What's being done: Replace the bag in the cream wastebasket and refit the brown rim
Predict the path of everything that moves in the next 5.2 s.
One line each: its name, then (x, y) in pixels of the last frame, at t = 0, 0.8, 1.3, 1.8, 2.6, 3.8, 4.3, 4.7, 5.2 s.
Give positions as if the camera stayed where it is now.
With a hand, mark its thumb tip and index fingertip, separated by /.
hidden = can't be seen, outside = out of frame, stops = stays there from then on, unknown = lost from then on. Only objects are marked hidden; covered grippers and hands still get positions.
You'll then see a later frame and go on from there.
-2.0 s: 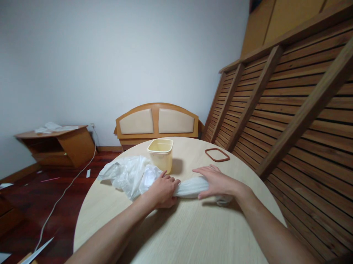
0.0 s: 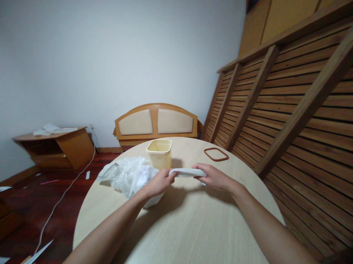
filled white plastic bag: (174, 176) (170, 179) (163, 188) (164, 187) (164, 188) (166, 193) stops
left hand: (178, 171)/(174, 182) (179, 178)/(174, 185) (177, 164)/(177, 170) (174, 176)/(178, 173) (176, 170)/(176, 168) (179, 169)/(176, 170) (182, 176)/(177, 168) (176, 170)/(170, 162) (180, 176)/(179, 164)
right hand: (197, 178)/(192, 176) (195, 173)/(187, 169) (184, 177)/(184, 179) (182, 181)/(183, 181) (187, 176)/(175, 173) (184, 180)/(176, 176) (187, 180)/(179, 175) (187, 179)/(178, 179) (185, 178)/(179, 178)

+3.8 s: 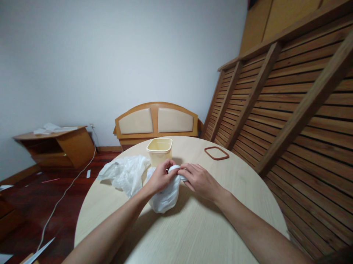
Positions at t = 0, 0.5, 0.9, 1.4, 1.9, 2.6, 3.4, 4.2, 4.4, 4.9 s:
left hand: (179, 168)/(177, 169) (182, 175)/(177, 167) (176, 169)/(171, 161) (180, 175)/(180, 163) (181, 172)/(178, 162) (182, 170)/(179, 164) (183, 172)/(179, 166) (184, 173)/(182, 164) (186, 176)/(182, 167) (181, 175)/(181, 167)

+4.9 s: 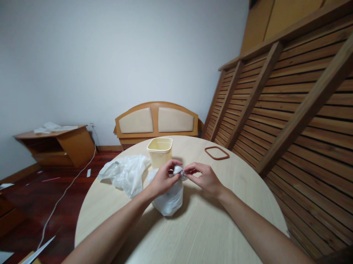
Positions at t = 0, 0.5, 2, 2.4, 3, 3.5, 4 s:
filled white plastic bag: (168, 195) (167, 195) (167, 196) (167, 196) (168, 195) (173, 192) (176, 190)
left hand: (182, 175)/(181, 166) (184, 178)/(184, 164) (178, 177)/(183, 167) (181, 180)/(187, 171) (182, 174)/(182, 166) (183, 180)/(185, 166) (178, 173)/(179, 168)
right hand: (185, 174)/(182, 172) (184, 174)/(188, 177) (183, 182)/(181, 171) (186, 178)/(188, 176) (184, 181)/(184, 177) (189, 171)/(187, 170) (188, 174)/(185, 171)

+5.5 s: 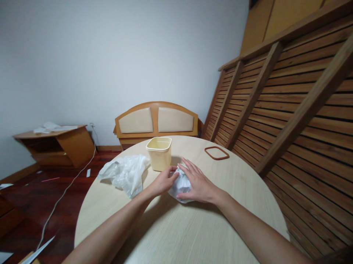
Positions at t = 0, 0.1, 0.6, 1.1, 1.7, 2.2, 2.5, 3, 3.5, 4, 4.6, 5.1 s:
filled white plastic bag: (181, 186) (182, 186) (201, 176) (232, 171) (239, 168) stops
empty white plastic bag: (125, 173) (125, 173) (125, 173) (125, 173) (125, 173) (125, 173) (125, 173) (125, 173) (123, 171) (144, 166) (156, 175) (161, 182)
cream wastebasket: (159, 154) (159, 154) (161, 154) (162, 154) (164, 154) (169, 156) (171, 157) (178, 161) (184, 156) (184, 155) (184, 153) (184, 144)
left hand: (179, 173)/(180, 171) (180, 173)/(181, 171) (163, 160)/(167, 152) (156, 157)/(160, 148) (157, 158)/(163, 150) (162, 160)/(170, 153) (164, 160)/(170, 154) (165, 161)/(170, 153) (149, 169)/(148, 167) (160, 170)/(162, 165) (147, 159)/(147, 164) (158, 157)/(161, 158)
right hand: (178, 199)/(177, 166) (177, 199)/(174, 168) (196, 174)/(194, 163) (222, 163)/(226, 158) (220, 160)/(228, 153) (191, 172)/(191, 160) unknown

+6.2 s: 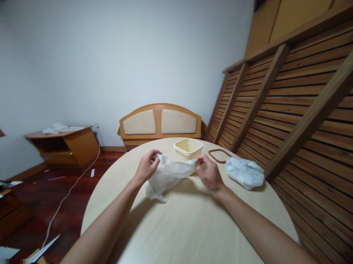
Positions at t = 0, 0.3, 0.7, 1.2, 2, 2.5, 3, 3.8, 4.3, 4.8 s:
empty white plastic bag: (168, 175) (176, 170) (175, 178) (181, 181) (174, 186) (164, 182) (164, 183) (173, 186) (175, 190) (174, 201)
left hand: (159, 157)/(162, 155) (160, 154)/(159, 152) (165, 162)/(169, 162) (177, 173)/(178, 166) (169, 165)/(170, 164) (151, 156)/(153, 154) (151, 157)/(152, 160) (153, 158)/(156, 156) (169, 163)/(168, 164) (160, 159)/(161, 158)
right hand: (195, 163)/(194, 163) (208, 151)/(210, 150) (206, 152)/(204, 151) (206, 156)/(203, 150) (178, 188)/(180, 175) (185, 178)/(185, 178) (192, 165)/(194, 169) (202, 155)/(199, 159) (199, 155)/(197, 158) (198, 156)/(198, 156)

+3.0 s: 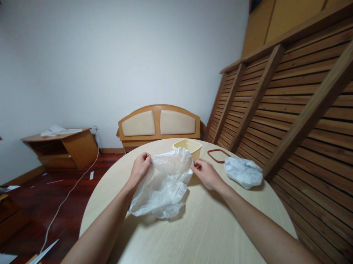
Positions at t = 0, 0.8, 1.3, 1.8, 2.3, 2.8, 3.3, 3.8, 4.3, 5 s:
empty white plastic bag: (163, 184) (171, 187) (173, 191) (173, 203) (172, 209) (172, 208) (182, 195) (184, 204) (171, 193) (173, 181)
left hand: (150, 158)/(151, 162) (152, 159)/(155, 157) (167, 164)/(167, 165) (159, 160)/(159, 159) (171, 178)/(171, 171) (169, 169)/(167, 174) (163, 163)/(162, 161) (181, 177)/(177, 169) (163, 167)/(162, 169) (156, 155)/(152, 158)
right hand: (190, 166)/(192, 170) (200, 155)/(198, 160) (198, 155)/(196, 159) (197, 156)/(197, 157) (189, 177)/(188, 172) (186, 180)/(185, 180) (194, 164)/(189, 164) (185, 177)/(177, 169) (191, 192)/(191, 182) (207, 170)/(202, 171)

